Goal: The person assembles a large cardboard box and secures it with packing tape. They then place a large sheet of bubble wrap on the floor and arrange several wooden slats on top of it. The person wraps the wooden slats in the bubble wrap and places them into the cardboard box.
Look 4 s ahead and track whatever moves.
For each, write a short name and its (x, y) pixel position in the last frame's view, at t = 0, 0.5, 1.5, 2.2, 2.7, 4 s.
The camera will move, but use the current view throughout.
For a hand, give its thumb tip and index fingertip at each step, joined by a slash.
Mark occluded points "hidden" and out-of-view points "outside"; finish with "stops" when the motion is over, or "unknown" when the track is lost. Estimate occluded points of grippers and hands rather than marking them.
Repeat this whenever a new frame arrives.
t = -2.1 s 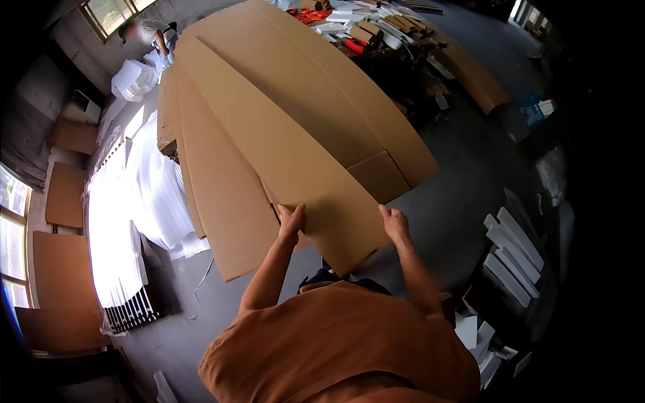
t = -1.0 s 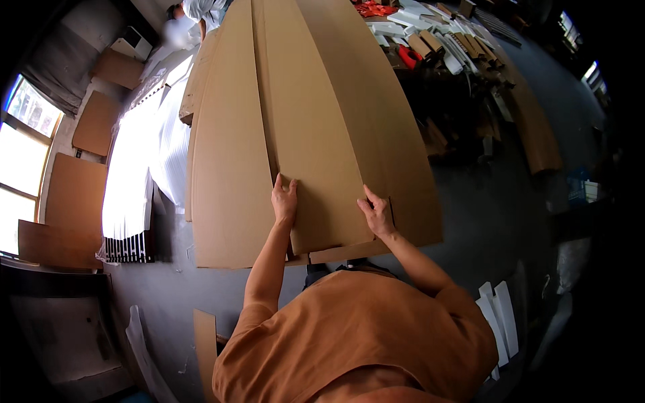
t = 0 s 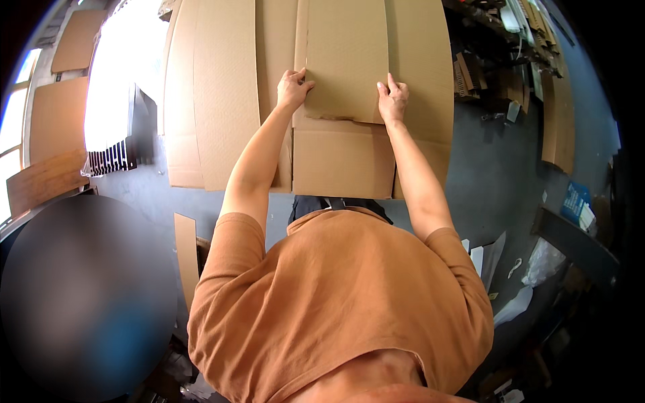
long narrow cardboard panel: (346, 25) outside outside outside (349, 113) (349, 113)
left hand: (314, 83)/(304, 71) (312, 86)/(304, 71) (311, 85)/(303, 71) (310, 83)/(302, 70) (227, 4)/outside outside
right hand: (378, 84)/(387, 74) (376, 85)/(387, 75) (374, 85)/(383, 74) (375, 83)/(383, 72) (390, 92)/(398, 83) (398, 22)/(360, 13)

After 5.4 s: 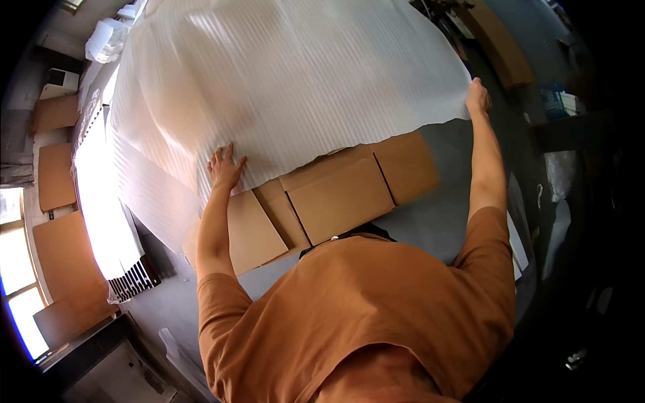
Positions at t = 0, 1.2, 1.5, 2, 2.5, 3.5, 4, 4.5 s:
large white foam wrap sheet: (282, 76) (278, 40) (270, 33) (237, 49) stops
red-brown wooden rail with center bracket: hidden (471, 297) (471, 297) (471, 297) (471, 297) (463, 309) (476, 310) (508, 311)
left hand: (244, 159)/(229, 144) (240, 154)/(230, 135) (235, 152)/(230, 132) (416, 179)/(418, 172) (463, 268)/(461, 264) (454, 276)/(452, 266) (483, 288)/(483, 276) (501, 271)/(503, 263)
right hand: (475, 85)/(477, 85) (357, 134)/(364, 126) (385, 150)/(389, 147) (422, 275)/(415, 275) (429, 306)/(423, 303) (451, 293)/(446, 289) (483, 314)/(474, 311) (502, 308)/(497, 294)

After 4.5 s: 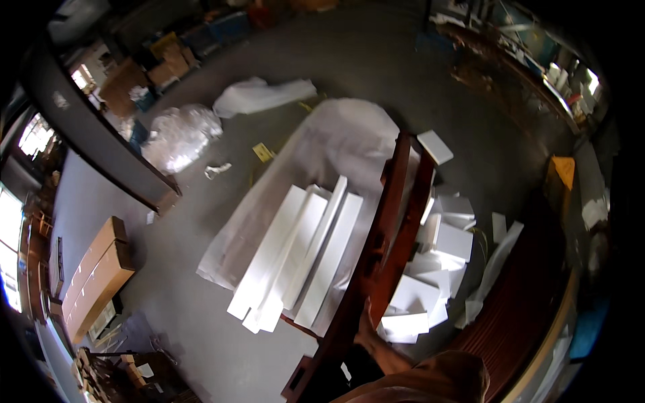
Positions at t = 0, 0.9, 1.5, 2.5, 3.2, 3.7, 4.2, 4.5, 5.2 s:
red-brown wooden rail with center bracket: (375, 247) outside outside hidden hidden hidden hidden hidden hidden
left hand: (297, 389)/(284, 394) outside outside unknown
right hand: (370, 295)/(350, 300) outside outside unknown

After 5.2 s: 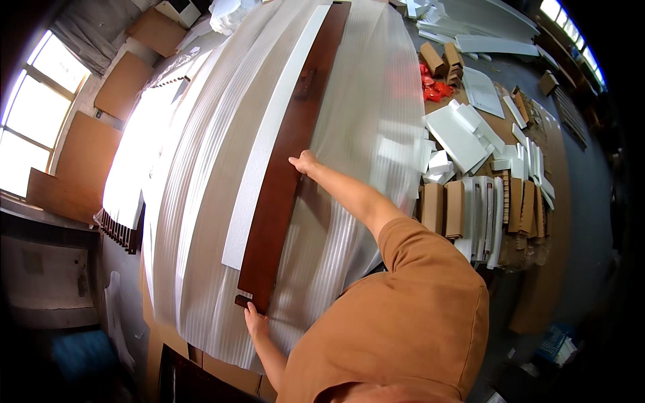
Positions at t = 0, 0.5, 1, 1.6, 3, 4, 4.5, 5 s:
red-brown wooden rail with center bracket: (294, 136) (295, 131) (296, 131) (293, 133) (280, 127) (303, 138) stops
honeycomb cardboard spacer block: (506, 196) (506, 196) (506, 196) (506, 196) (501, 201) (225, 316) (241, 304) (240, 308)
long white styrofoam strip: (267, 126) (267, 126) (267, 126) (267, 126) (267, 126) (267, 126) (267, 126) (266, 146)
left hand: (248, 301)/(255, 303) (249, 301)/(253, 300) (249, 302)/(256, 302) (247, 302)/(252, 303) (241, 302)/(244, 305) (240, 307)/(243, 305) (253, 298)/(243, 302) (239, 255)/(224, 252)
right hand: (288, 159)/(301, 162) (288, 152)/(300, 157) (290, 152)/(303, 157) (288, 152)/(301, 156) (500, 218)/(502, 220) (296, 293)/(295, 289) (310, 276)/(309, 275) (317, 267)/(317, 265)

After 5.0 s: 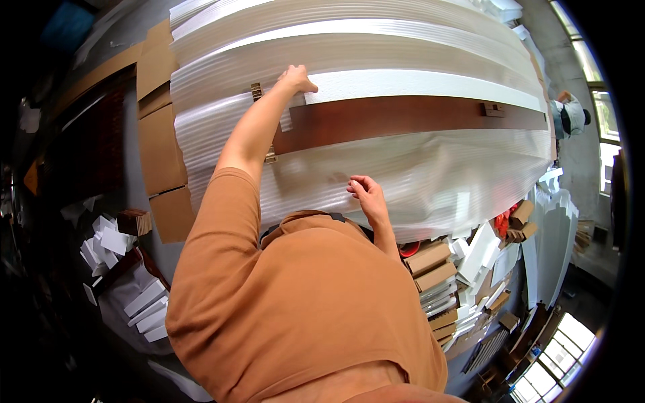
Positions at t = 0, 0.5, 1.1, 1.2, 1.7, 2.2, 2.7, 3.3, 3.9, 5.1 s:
red-brown wooden rail with long ledge: hidden hidden hidden hidden (589, 135) (589, 135) (589, 135) (517, 90) (431, 63) (410, 73)
long white styrofoam strip: (428, 84) (427, 86) (427, 83) (420, 84) (462, 89) (462, 89) (462, 89) (462, 89) (462, 89) hidden
left hand: (313, 90)/(302, 72) (307, 92)/(295, 73) (299, 91)/(290, 75) (295, 91)/(289, 74) (298, 57)/(285, 39) (394, 13)/(387, 17) (462, 21)/(451, 29) (442, 61)/(432, 68) (295, 80)/(287, 81) (275, 97)/(260, 99)
right hand: (353, 182)/(351, 180) (354, 183)/(353, 180) (353, 198)/(355, 194) (353, 199)/(355, 194) (499, 148)/(491, 145) (538, 118)/(525, 111) (550, 93)/(532, 88) (500, 93)/(491, 81) (371, 79)/(361, 94) (359, 109)/(355, 115)

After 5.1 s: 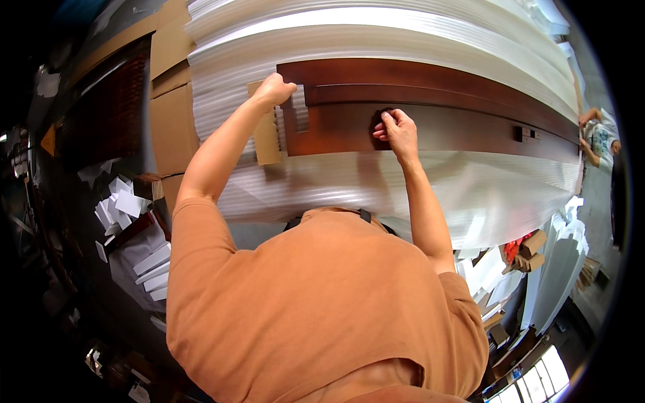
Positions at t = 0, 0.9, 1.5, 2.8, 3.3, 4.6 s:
red-brown wooden rail with long ledge: (448, 86) (449, 86) (458, 100) stops
left hand: (295, 88)/(279, 86) (300, 85)/(278, 79) (276, 110)/(251, 104) (326, 232)/(332, 227) (335, 244)/(343, 225) (327, 248)/(328, 244)
right hand: (385, 113)/(381, 117) (388, 110)/(384, 117) (392, 115)/(387, 116) (302, 276)/(302, 276) (329, 254)/(345, 263) (325, 255)/(328, 257)

